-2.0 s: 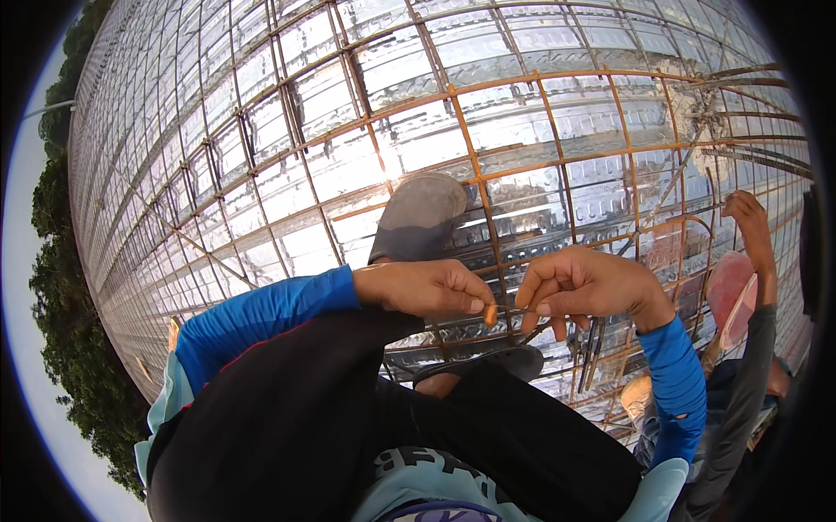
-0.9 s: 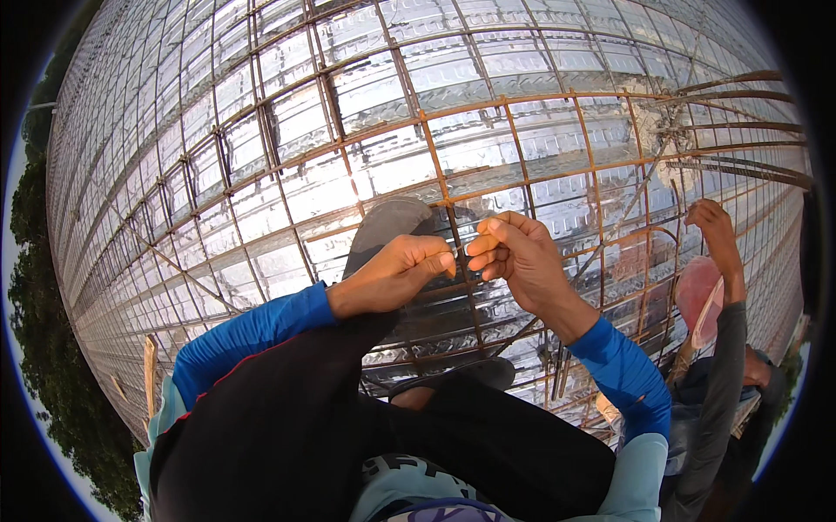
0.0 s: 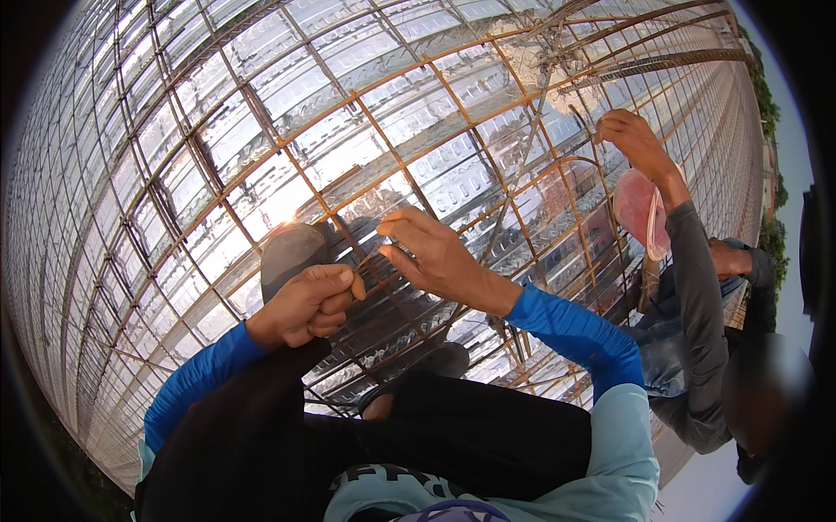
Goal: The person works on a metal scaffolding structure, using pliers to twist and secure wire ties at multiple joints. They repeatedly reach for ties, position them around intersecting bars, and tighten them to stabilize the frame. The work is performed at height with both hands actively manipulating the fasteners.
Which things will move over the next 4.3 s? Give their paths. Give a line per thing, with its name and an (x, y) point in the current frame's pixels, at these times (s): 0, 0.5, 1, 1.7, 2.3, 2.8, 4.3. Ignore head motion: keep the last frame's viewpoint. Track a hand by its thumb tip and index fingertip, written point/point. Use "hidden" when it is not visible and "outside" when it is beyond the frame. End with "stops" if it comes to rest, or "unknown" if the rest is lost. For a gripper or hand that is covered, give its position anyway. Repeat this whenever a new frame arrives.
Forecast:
thin metal tie wire: (367, 258) (372, 275) (377, 277) (364, 282) (388, 286) (385, 291) (387, 280)
left hand: (349, 270)/(359, 295) (355, 287)/(361, 312) (360, 282)/(358, 304) (362, 282)/(358, 312) (354, 281)/(352, 309) (363, 298)/(361, 322) (365, 289)/(359, 306)
right hand: (386, 252)/(384, 232) (390, 273)/(389, 259) (400, 274)/(402, 274) (386, 305)/(378, 283) (422, 285)/(404, 255) (398, 275)/(401, 287) (416, 280)/(408, 275)

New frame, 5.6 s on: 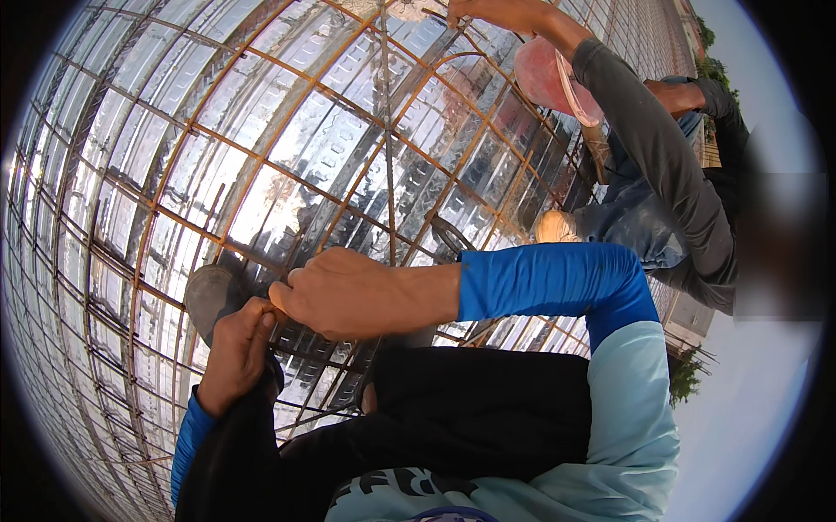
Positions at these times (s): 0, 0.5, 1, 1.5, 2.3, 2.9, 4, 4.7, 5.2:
thin metal tie wire: (277, 311) (306, 323) (323, 338) (342, 362) (326, 364) (362, 222) (340, 296) (374, 279) (435, 271)
left hand: (271, 314)/(276, 313) (279, 341)/(290, 323) (275, 352)/(295, 328) (293, 360)/(314, 343) (287, 366)/(296, 343) (184, 385)/(179, 371) (212, 364)/(207, 349) (197, 375)/(193, 362) (177, 438)/(172, 425)
right hand: (306, 309)/(301, 295) (353, 321)/(342, 320) (363, 344)/(358, 364) (384, 365)/(378, 385) (358, 358)/(352, 365) (384, 216)/(379, 217) (367, 282)/(346, 288) (396, 258)/(376, 263) (460, 267)/(452, 266)

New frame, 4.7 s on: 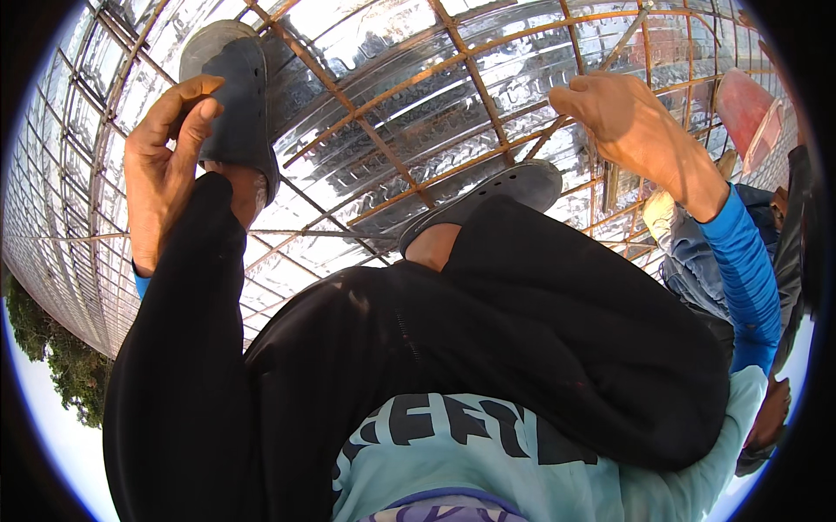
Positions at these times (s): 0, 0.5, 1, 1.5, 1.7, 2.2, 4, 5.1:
thin metal tie wire: (549, 115) (608, 158) (592, 238) (544, 196) (536, 152) (537, 130) (598, 224) hidden
left hand: (214, 103)/(216, 86) (117, 209)/(117, 175) (482, 176)/(497, 162) (497, 159)/(498, 116) (473, 137)/(479, 112) (439, 109)/(436, 64) (200, 8)/outside (185, 42)/(166, 21)
right hand: (590, 115)/(570, 101) (630, 174)/(627, 168) (604, 241)/(604, 235) (553, 202)/(550, 193) (556, 164)/(544, 148) (555, 132)/(539, 118) (650, 251)/(629, 219) (528, 144)/(504, 129)

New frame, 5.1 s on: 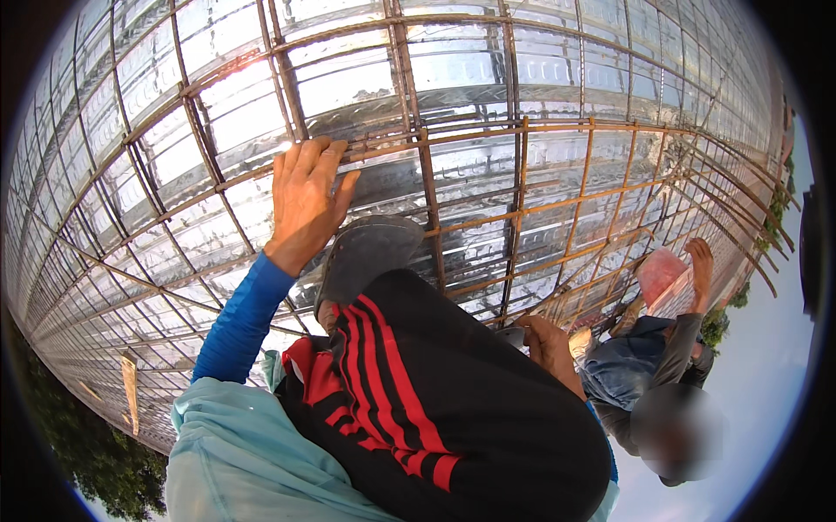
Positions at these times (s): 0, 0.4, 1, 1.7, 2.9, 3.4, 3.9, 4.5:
thin metal tie wire: hidden hidden (461, 244) (356, 216) (317, 240) (326, 235) (363, 220) (366, 205)
left hand: (348, 176)/(343, 142) (314, 188)/(294, 150) (312, 214)/(283, 176) (304, 188)/(312, 180) (287, 203)/(295, 196) (291, 205)/(310, 202) (338, 175)/(355, 179) (330, 149)/(349, 150)
right hand: (530, 332)/(521, 323) (531, 326)/(522, 319) (478, 247)/(464, 240) (386, 239)/(373, 232) (333, 243)/(321, 252) (344, 244)/(336, 251) (384, 237)/(370, 235) (383, 219)/(371, 214)

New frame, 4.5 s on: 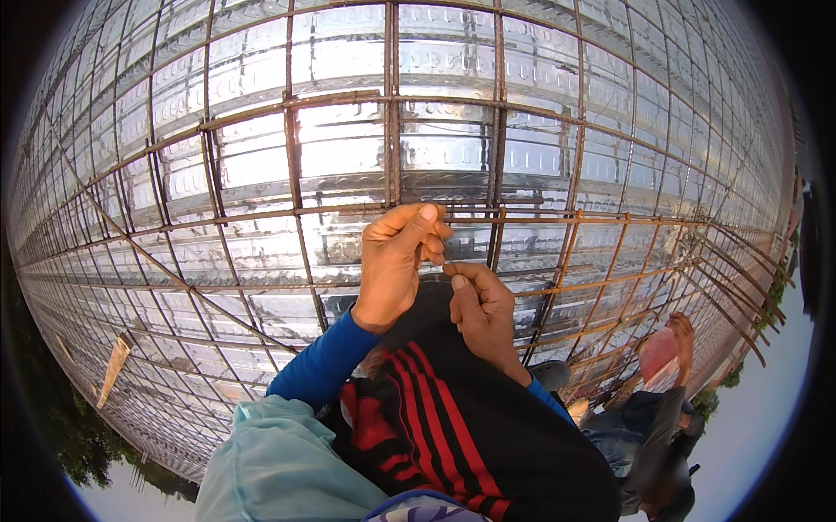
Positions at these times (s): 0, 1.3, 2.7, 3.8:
thin metal tie wire: (445, 264) (469, 225) (554, 242) (516, 271)
left hand: (427, 207)/(440, 211) (467, 172)/(469, 168) (470, 48)/(432, 62) (534, 248)/(523, 258)
right hand: (455, 279)/(443, 272) (477, 247)/(469, 231) (552, 252)/(549, 241) (512, 278)/(499, 274)

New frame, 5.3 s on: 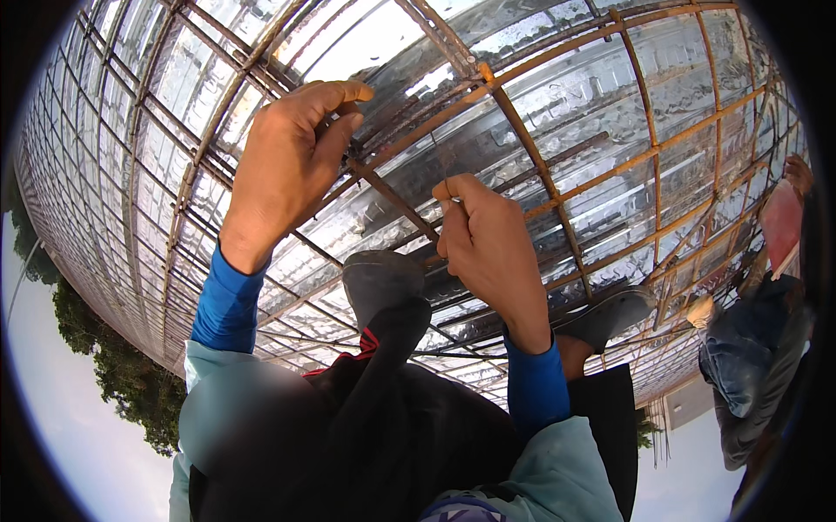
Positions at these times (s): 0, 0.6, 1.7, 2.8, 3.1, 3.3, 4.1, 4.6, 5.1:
thin metal tie wire: (444, 180) (426, 177) (418, 116) (410, 133) (417, 130) (414, 131) (425, 147) (415, 139) (430, 131)
left hand: (352, 116)/(360, 95) (360, 104)/(373, 89) (402, 85)/(405, 79) (402, 108)/(399, 107) (404, 109)/(398, 110) (400, 103)/(395, 106) (407, 156)/(418, 137) (380, 121)/(417, 105) (410, 131)/(415, 112)
right hand: (447, 205)/(443, 203) (431, 214)/(428, 212) (434, 149)/(423, 137) (419, 159)/(393, 163) (423, 161)/(404, 168) (420, 157)/(404, 169) (419, 160)/(400, 186) (412, 153)/(404, 166) (442, 137)/(432, 156)

